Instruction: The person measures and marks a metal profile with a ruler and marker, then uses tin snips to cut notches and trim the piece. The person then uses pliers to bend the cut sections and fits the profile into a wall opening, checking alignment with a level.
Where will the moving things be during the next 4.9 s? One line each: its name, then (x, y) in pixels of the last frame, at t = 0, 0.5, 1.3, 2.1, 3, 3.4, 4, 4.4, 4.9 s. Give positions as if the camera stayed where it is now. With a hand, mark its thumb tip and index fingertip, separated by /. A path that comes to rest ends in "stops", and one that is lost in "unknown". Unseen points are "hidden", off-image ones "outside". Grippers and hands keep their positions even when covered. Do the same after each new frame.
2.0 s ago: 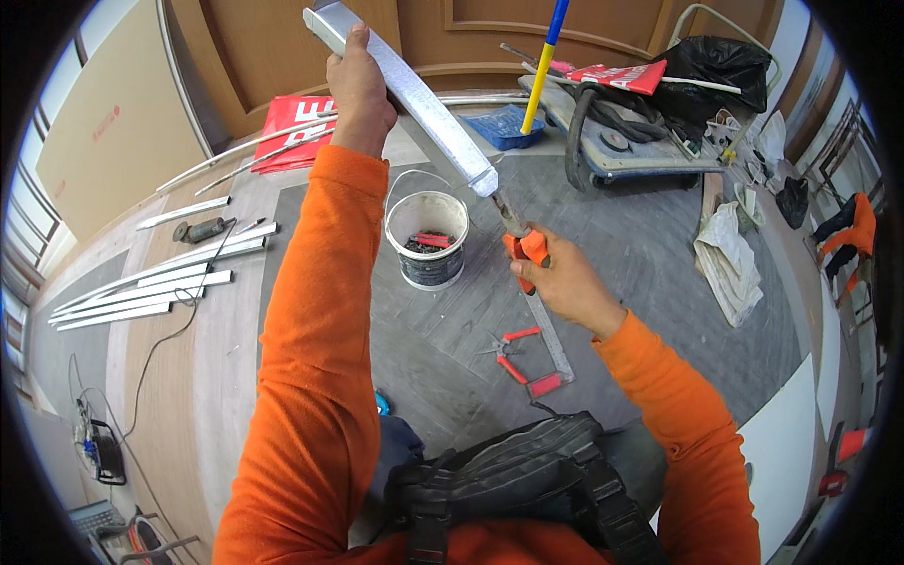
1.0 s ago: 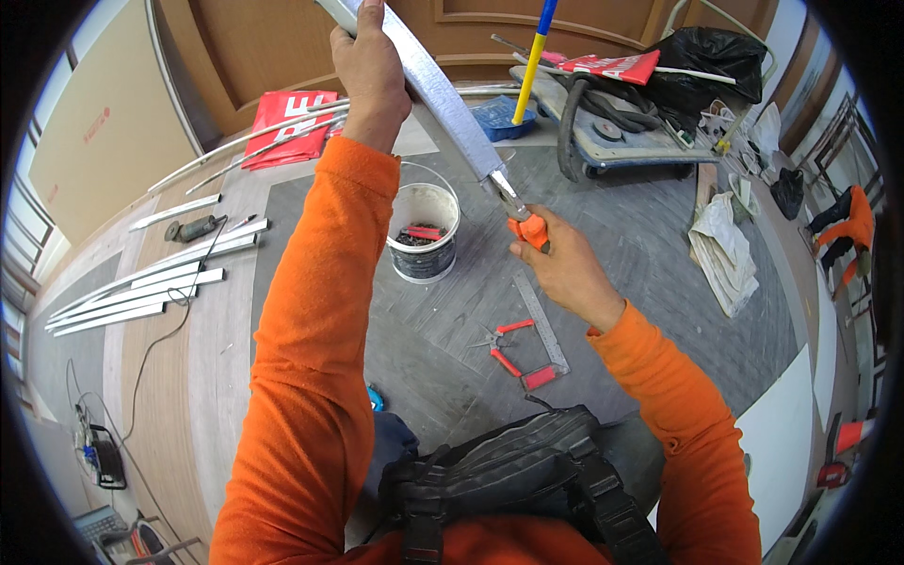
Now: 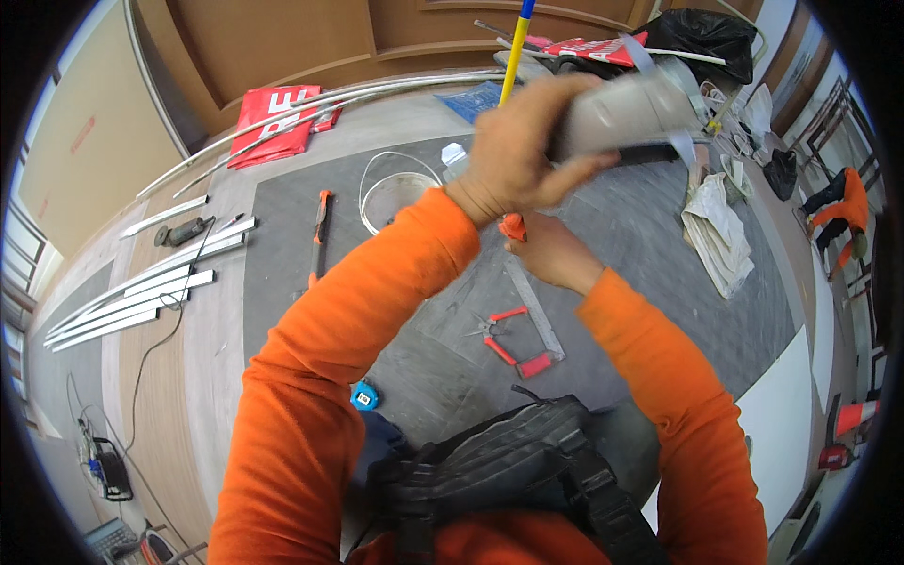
silver metal profile: (565, 130) (445, 68) (376, 82) (460, 57) (406, 73) (438, 66) (415, 73) (417, 75) (447, 72)
orange-handled pliers: (511, 225) (510, 227) (495, 230) (508, 212) (500, 218) (513, 210) (507, 211) (510, 207) (511, 203)
left hand: (604, 154)/(586, 79) (458, 21)/(431, 15) outside/(323, 9) outside outside outside outside outside outside
right hand: (508, 243)/(510, 223) (519, 250)/(516, 226) (491, 254)/(489, 233) (506, 239)/(510, 213) (496, 243)/(496, 222) (503, 235)/(510, 219) (501, 233)/(508, 204) (502, 229)/(510, 202) (504, 223)/(518, 207)

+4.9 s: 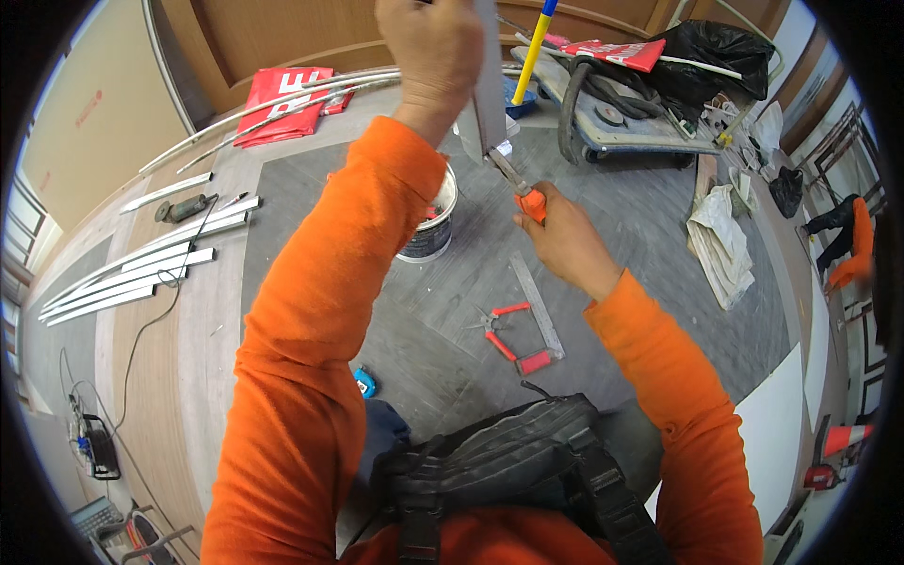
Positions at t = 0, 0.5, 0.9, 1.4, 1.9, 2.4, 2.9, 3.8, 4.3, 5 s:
silver metal profile: (480, 59) (616, 100) (478, 31) (557, 44) (430, 33) (411, 65) (408, 78) (367, 70) (347, 67) (332, 17)
orange-handled pliers: (527, 198) (531, 200) (533, 206) (539, 191) (543, 204) (547, 198) (550, 189) (457, 371) (460, 389) (460, 389)
red-handled tin snips: (497, 325) (497, 325) (497, 325) (497, 325) (497, 325) (497, 325) (497, 325) (497, 325) (494, 326) (499, 76)
left hand: outside (650, 135)/(636, 49) outside (577, 60)/outside outside outside/(400, 17) (399, 1)/(395, 19) (292, 16)/(316, 18) (251, 55)/(298, 50) (220, 26)/(272, 18)
right hand: (519, 217)/(533, 202) (518, 217)/(530, 203) (514, 228)/(519, 214) (517, 211)/(532, 204) (512, 222)/(515, 215) (522, 218)/(522, 203) (533, 218)/(532, 193) (469, 382)/(463, 359) (497, 344)/(499, 309) (464, 119)/(474, 91)

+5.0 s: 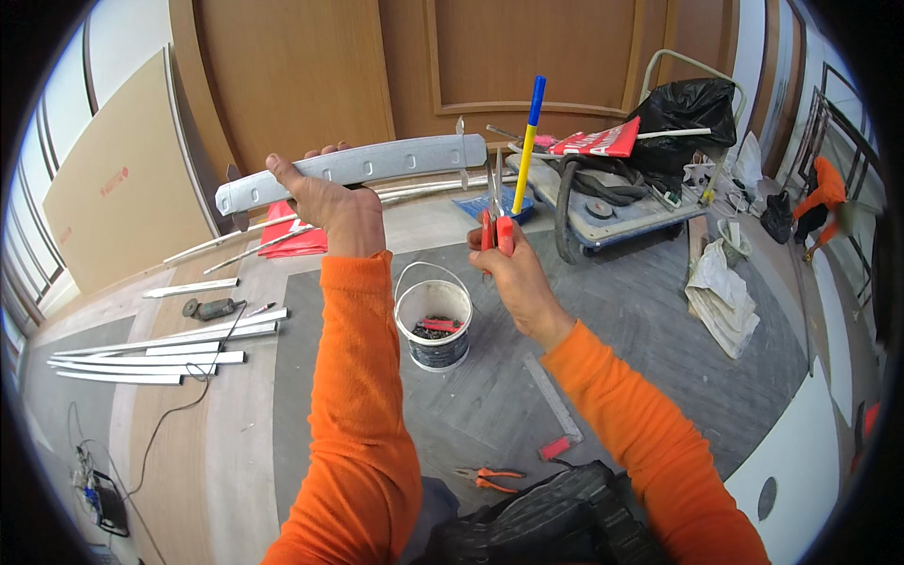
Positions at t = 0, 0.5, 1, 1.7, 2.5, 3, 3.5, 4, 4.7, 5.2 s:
silver metal profile: (359, 165) (371, 159) (371, 156) (370, 154) (378, 146) (345, 162) (335, 162) (341, 160) (364, 178) (377, 177)
red-handled tin snips: (497, 219) (501, 211) (501, 207) (506, 210) (530, 197) (526, 194) (500, 212) (507, 216) (512, 212) (512, 207)
left hand: (265, 164)/(308, 161) (264, 162)/(312, 152) (264, 162)/(314, 149) (259, 157)/(308, 145) (266, 145)/(317, 136) (241, 155)/(282, 149) (234, 152)/(275, 148) (238, 146)/(281, 147) (298, 150)/(312, 153) (313, 144)/(326, 149)
right hand: (474, 255)/(478, 226) (476, 243)/(477, 219) (478, 240)/(477, 211) (483, 230)/(479, 217) (498, 207)/(496, 227) (503, 219)/(502, 220) (483, 236)/(486, 240) (488, 232)/(494, 239) (506, 230)/(517, 195) (504, 226)/(517, 205)

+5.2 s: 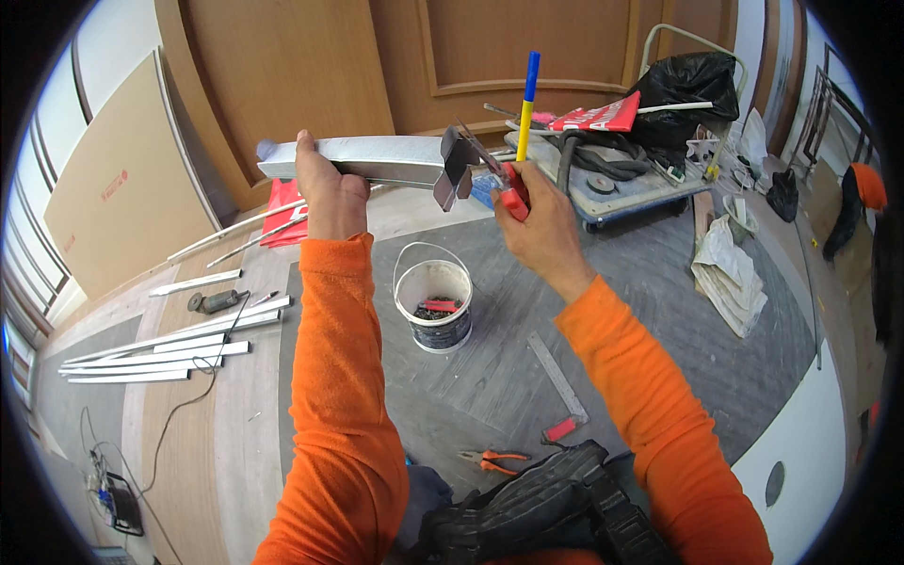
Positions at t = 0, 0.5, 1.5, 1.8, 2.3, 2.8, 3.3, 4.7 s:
silver metal profile: (367, 158) (357, 168) (423, 121) (444, 118) (428, 125) (427, 122) (456, 134) (431, 150)
red-handled tin snips: (501, 179) (511, 170) (521, 226) (522, 222) (525, 220) (519, 228) (509, 239) (509, 220)
left hand: (301, 129)/(315, 134) (270, 137)/(309, 130) (455, 120)/(419, 88) (476, 130)/(440, 89) (448, 130)/(435, 89) (347, 115)/(428, 64) (385, 156)/(458, 90) (346, 161)/(406, 91)
right hand: (496, 200)/(508, 178) (498, 198)/(502, 181) (509, 252)/(508, 239) (511, 245)/(512, 246) (514, 238)/(520, 250) (510, 253)/(508, 246) (499, 267)/(497, 260) (499, 246)/(508, 252)

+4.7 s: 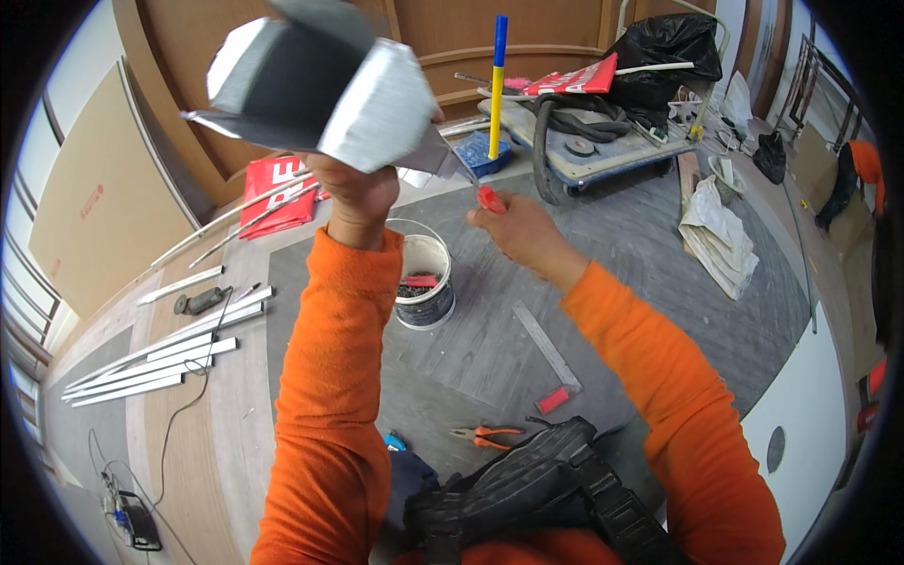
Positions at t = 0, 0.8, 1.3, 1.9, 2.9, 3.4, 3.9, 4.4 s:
silver metal profile: (374, 120) (357, 156) (374, 156) (393, 159) (340, 176) (341, 170) stops
red-handled tin snips: (479, 188) (494, 159) (498, 153) (489, 160) (475, 209) (440, 210) stops
left hand: (278, 144)/(348, 62) (301, 133)/(316, 136) (317, 128)/(330, 135) (342, 125)/(359, 135) (284, 156)/(313, 148) (304, 139)/(326, 140) stops
right hand: (470, 216)/(481, 221) (489, 186)/(501, 139) (505, 182)/(508, 126) (495, 183)/(493, 132) (468, 244)/(460, 215) (433, 251)/(422, 223) (432, 252)/(427, 228) (430, 244)/(448, 246)

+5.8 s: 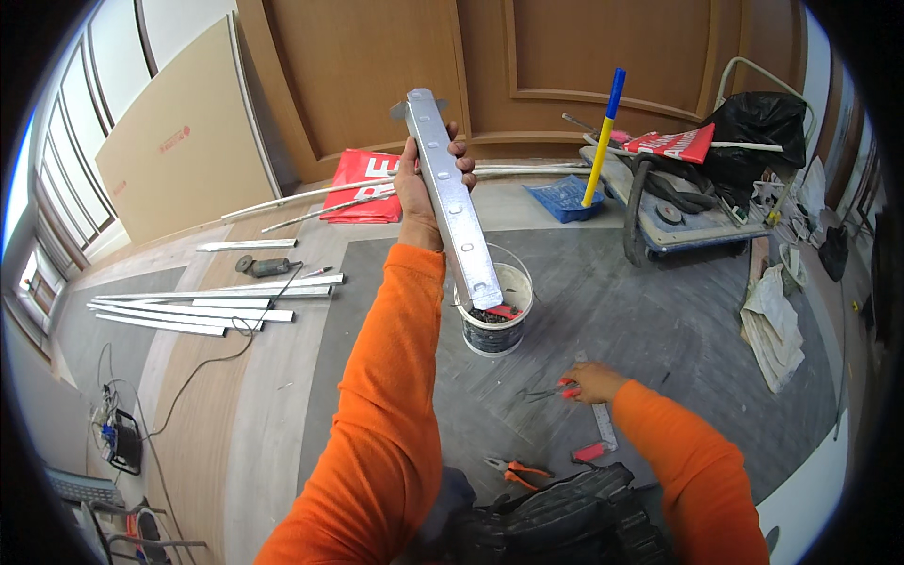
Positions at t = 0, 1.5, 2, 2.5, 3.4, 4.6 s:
silver metal profile: (446, 191) (552, 138) (511, 131) (493, 114) (490, 148) (537, 150)
red-handled tin snips: (559, 390) (609, 211) (641, 209) (623, 220) (650, 196) (649, 194)
left hand: (408, 136)/(452, 127) (563, 159)/(554, 112) (548, 140)/(523, 97) (519, 144)/(490, 84) (521, 162)/(526, 119) (542, 175)/(553, 124)
right hand: (571, 400)/(563, 383) (586, 240)/(584, 227) (614, 220)/(614, 223) (605, 238)/(610, 215) (631, 215)/(639, 193) (633, 211)/(648, 188)

